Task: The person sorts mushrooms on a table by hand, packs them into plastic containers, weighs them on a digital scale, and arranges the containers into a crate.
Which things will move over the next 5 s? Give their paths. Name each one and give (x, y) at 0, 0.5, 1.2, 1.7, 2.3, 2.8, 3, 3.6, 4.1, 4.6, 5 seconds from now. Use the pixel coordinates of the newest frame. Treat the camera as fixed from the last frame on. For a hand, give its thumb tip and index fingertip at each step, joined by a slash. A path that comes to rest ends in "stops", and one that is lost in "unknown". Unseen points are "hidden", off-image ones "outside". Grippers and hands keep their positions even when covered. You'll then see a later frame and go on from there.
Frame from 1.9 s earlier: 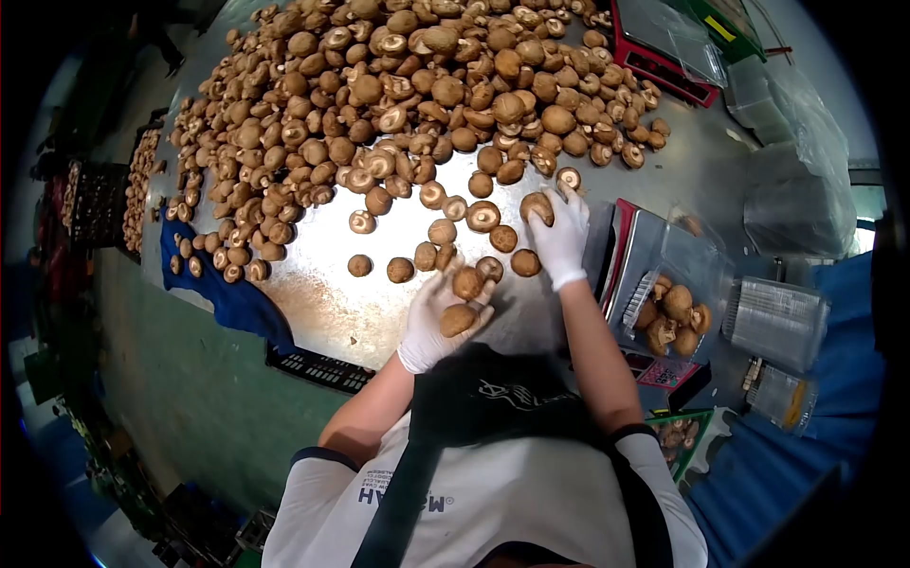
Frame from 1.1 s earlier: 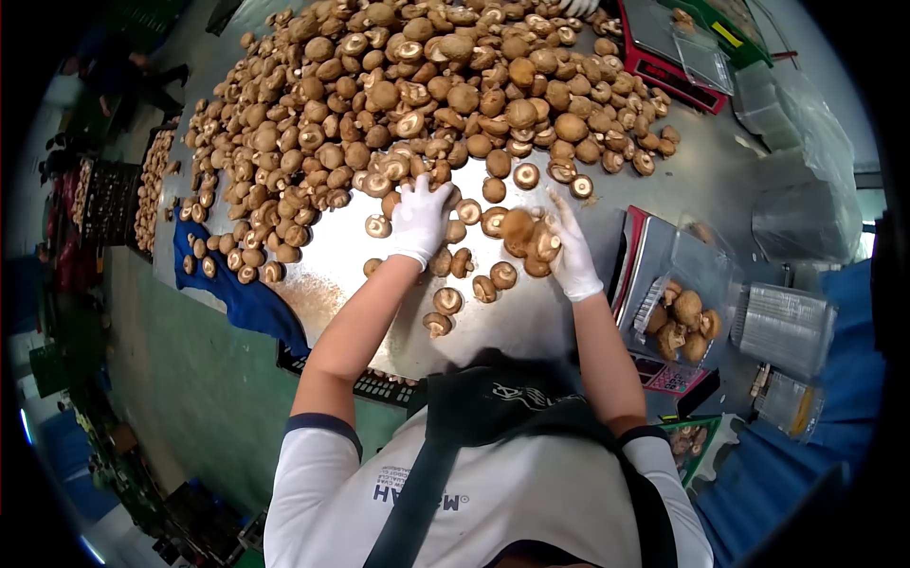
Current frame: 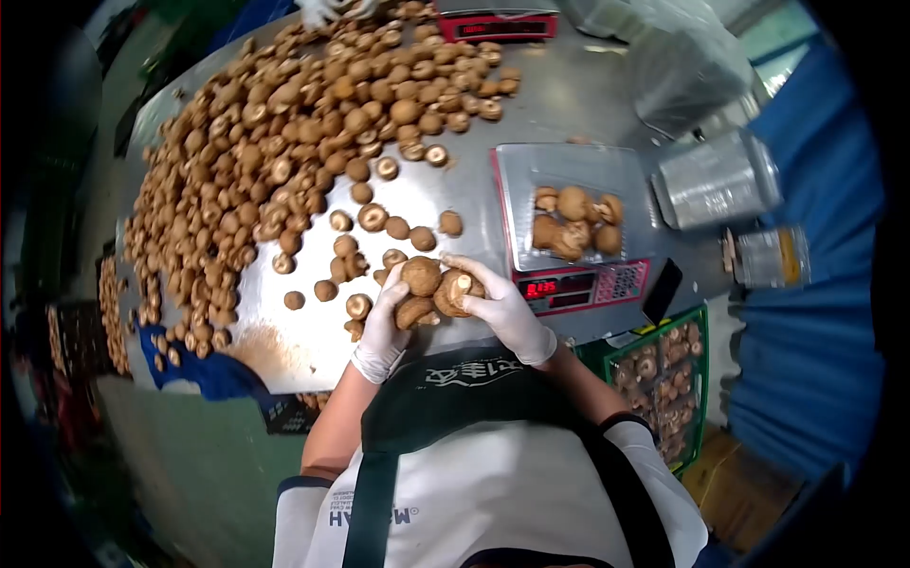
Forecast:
clear plastic clamshell container: (576, 210) (576, 210) (576, 210) (576, 210) (576, 210) (576, 210) (575, 213) (572, 206) (565, 218) (560, 213) (648, 354)
large brown mushroom: (455, 293) (611, 238) (615, 233) (615, 233) (615, 233) (615, 233) (618, 231) (616, 222) (610, 224) (620, 239) hidden
handful of brown mushrooms: (418, 290) (578, 224) (447, 249) (479, 302) (465, 301) hidden hidden hidden hidden hidden hidden
left hand: (400, 280)/(423, 260) (583, 235)/(588, 194) (431, 224)/(449, 223) (474, 278)/(486, 275) (479, 303)/(474, 292) (496, 267)/(489, 235) (536, 258)/(539, 217) (557, 241)/(547, 186) (521, 237)/(520, 232) (514, 244)/(519, 242) (594, 375)/(602, 372)
right hand: (460, 302)/(445, 261) (604, 252)/(628, 216) (657, 252)/(669, 222) (553, 250)/(549, 216) (497, 352)/(492, 326) (561, 323)/(556, 303) (642, 261)/(646, 242) (637, 192)/(650, 167) (634, 235)/(630, 217) (613, 251)/(627, 227) (664, 376)/(667, 364)

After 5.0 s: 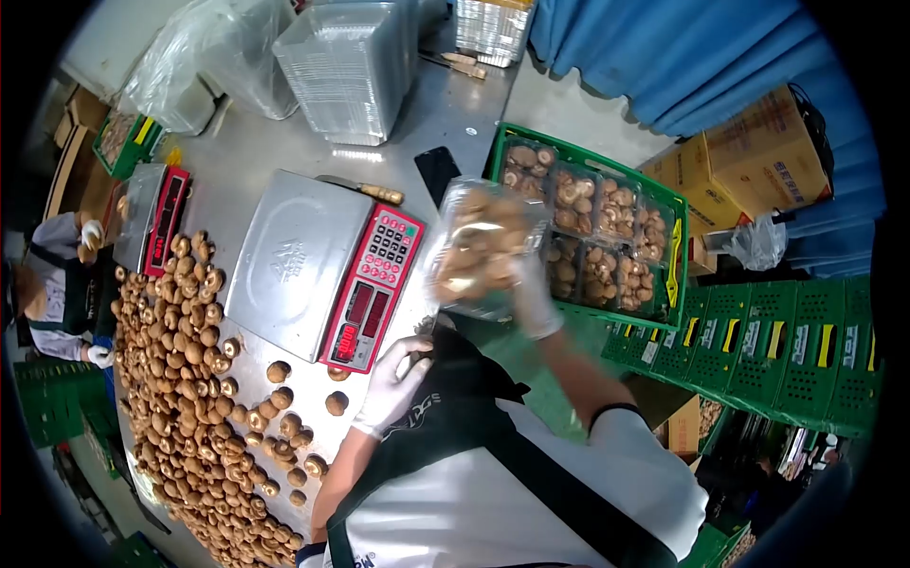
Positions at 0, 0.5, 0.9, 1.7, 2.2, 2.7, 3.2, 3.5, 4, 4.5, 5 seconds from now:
clear plastic clamshell container: (483, 248) (529, 188) hidden hidden hidden hidden hidden hidden hidden hidden hidden
clear plastic clamshell container: hidden hidden (352, 77) (295, 261) (293, 272) stops
small bunch of brown mushrooms: hidden (350, 363) (350, 363) (350, 363) (343, 385) (332, 417) (294, 415) (252, 272) (278, 326) stops
left hand: (424, 362)/(428, 350) (290, 454)/(286, 446) (364, 460)/(338, 458) (342, 402)/(318, 390) (341, 406)/(320, 398) (324, 440)/(305, 440) (262, 443)/(263, 421) (249, 319)/(212, 308) (268, 450)/(249, 447) (315, 494)/(301, 497) (283, 472)/(269, 465)
right hand: (499, 260)/(494, 245) (545, 180)/(559, 155) (327, 36)/(331, 23) (325, 290)/(314, 291) (310, 422)/(293, 425) (269, 410)/(271, 410) (255, 401)/(249, 400) (257, 245)/(241, 231) (241, 350)/(224, 337) (299, 436)/(274, 430) (289, 457)/(279, 454)

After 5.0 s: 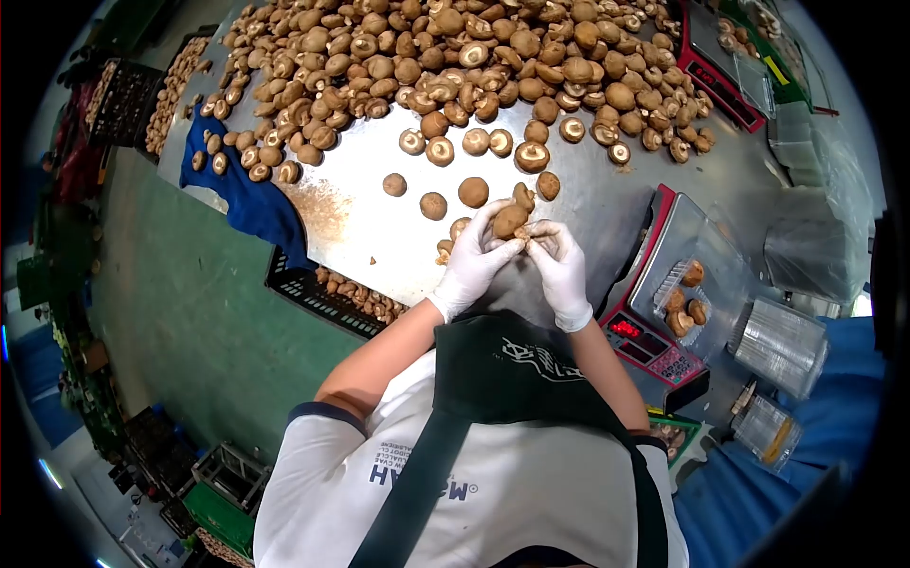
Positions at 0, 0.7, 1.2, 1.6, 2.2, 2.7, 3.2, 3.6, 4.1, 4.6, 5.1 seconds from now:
handful of brown mushrooms: (510, 219) (413, 263) (437, 208) (460, 243) (461, 294) (453, 261) (460, 240) (467, 278) (454, 272) (468, 287) (461, 275)
round brown mushroom: (473, 192) (473, 192) (473, 192) (473, 192) (473, 192) (473, 192) (473, 192) (473, 192) (473, 192) (474, 193) (517, 185)
left hand: (520, 244)/(511, 204) (402, 257)/(405, 248) (435, 191)/(442, 183) (445, 222)/(471, 212) (458, 273)/(476, 270) (447, 241)/(464, 233) (450, 212)/(477, 224) (463, 260)/(489, 262) (446, 264)/(472, 240) (463, 295)/(482, 254) (455, 272)/(482, 255)
right hand: (527, 243)/(530, 227) (541, 252)/(542, 241) (520, 203)/(510, 197) (554, 207)/(523, 211) (555, 241)/(567, 215) (432, 160)/(430, 137) (476, 228)/(468, 197) (522, 165)/(524, 144) (483, 183)/(483, 163) (472, 193)/(466, 170) (537, 165)/(506, 177)

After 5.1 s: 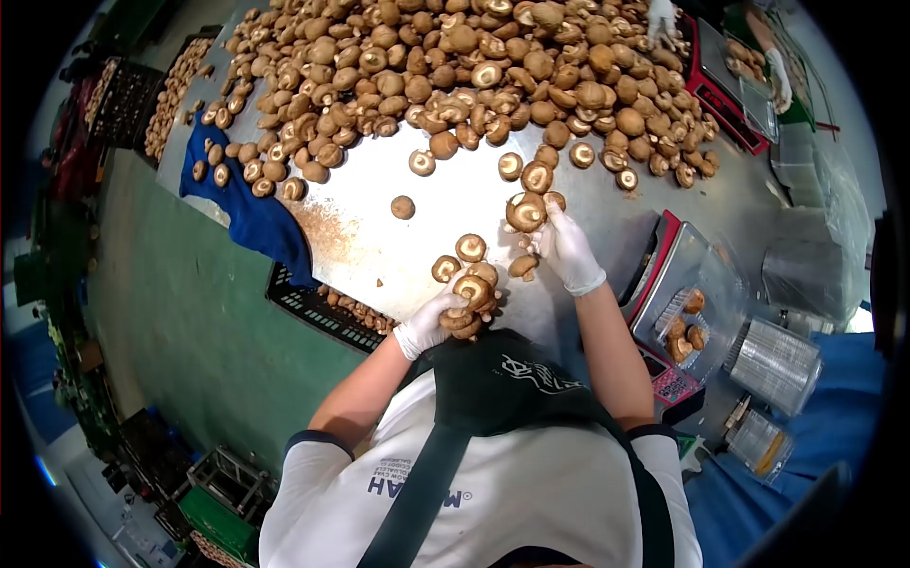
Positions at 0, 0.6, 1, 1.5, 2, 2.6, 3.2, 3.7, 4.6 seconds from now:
handful of brown mushrooms: (469, 301) (484, 300) (724, 352) (697, 334) stops
round brown mushroom: (526, 212) (541, 257) (540, 257) (540, 257) (526, 248) (519, 261) hidden hidden hidden
left hand: (466, 302)/(491, 282) (496, 322)/(497, 267) (709, 374)/(744, 339) (451, 269)/(423, 230) (489, 262)/(468, 203) (500, 239)/(511, 216) (449, 156)/(421, 117) (467, 156)/(448, 133) (491, 180)/(481, 152)
right hand: (549, 196)/(518, 206) (541, 312)/(565, 264) (733, 360)/(754, 347) (652, 296)/(672, 263) (532, 243)/(545, 221) (530, 246)/(530, 228) (515, 186)/(508, 173) (504, 133)/(494, 105) (558, 192)/(559, 165)

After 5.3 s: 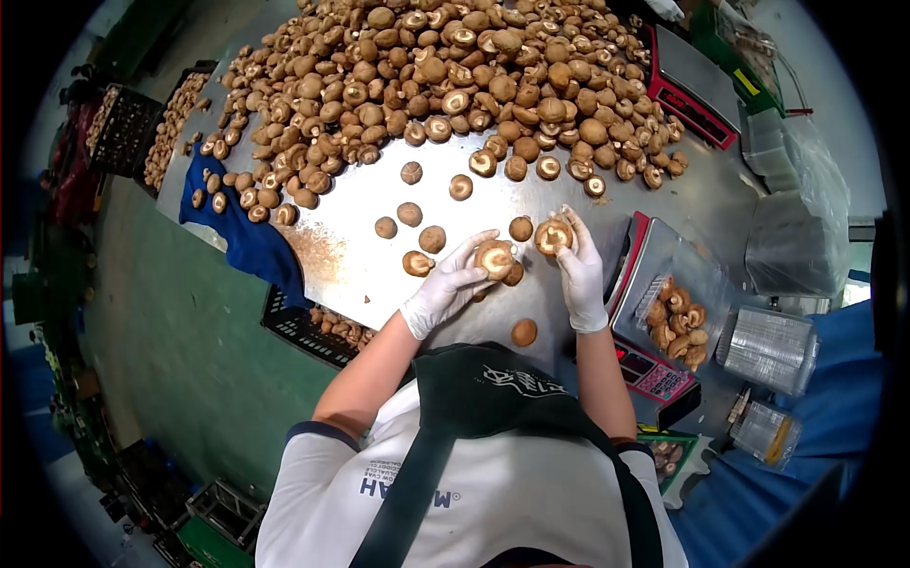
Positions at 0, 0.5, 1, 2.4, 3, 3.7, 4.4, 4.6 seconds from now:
handful of brown mushrooms: hidden hidden (404, 312) (452, 210) (481, 229) (458, 214) (473, 241) (472, 245)
left hand: (488, 270)/(496, 234) (497, 287)/(493, 261) (396, 292)/(404, 295) (452, 214)/(459, 184) (484, 242)/(480, 208) (449, 199)/(472, 185) (465, 213)/(488, 209) (467, 218)/(487, 224)
right hand: (559, 243)/(564, 211) (529, 283)/(547, 242) (516, 340)/(536, 305) (519, 149)/(524, 129) (504, 222)/(494, 211) (508, 183)/(506, 167) (514, 222)/(510, 204) (489, 205)/(483, 189)

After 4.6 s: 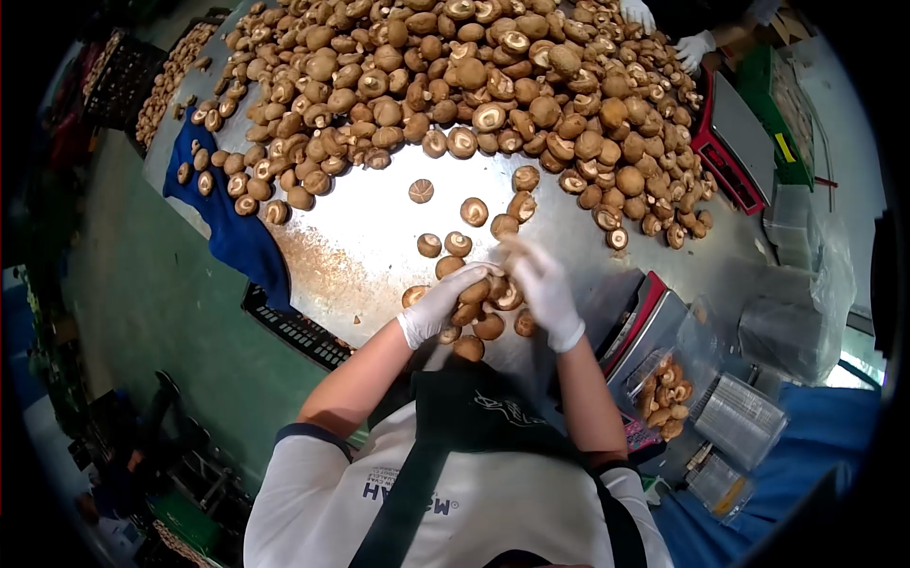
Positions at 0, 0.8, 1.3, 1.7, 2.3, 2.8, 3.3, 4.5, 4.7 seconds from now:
handful of brown mushrooms: (481, 294) (476, 280) (475, 265) (448, 270) (441, 282) (467, 308) (458, 290) (674, 400) (681, 415)
brown mushroom with pale stem: hidden hidden hidden hidden hidden (571, 171) (554, 234) (687, 418) (690, 418)
left hand: (482, 265)/(501, 271) (473, 259)/(497, 256) (466, 236)/(488, 235) (440, 234)/(462, 234) (433, 249)/(457, 250) (464, 282)/(483, 283) (443, 256)/(475, 261) (664, 401)/(671, 375) (644, 368)/(640, 363)
right hand: (510, 262)/(507, 238) (532, 259)/(534, 237) (557, 183)/(575, 155) (559, 211)/(570, 182) (457, 272)/(454, 242) (578, 173)/(581, 157) (573, 232)/(559, 215) (680, 420)/(704, 410) (699, 442)/(720, 433)

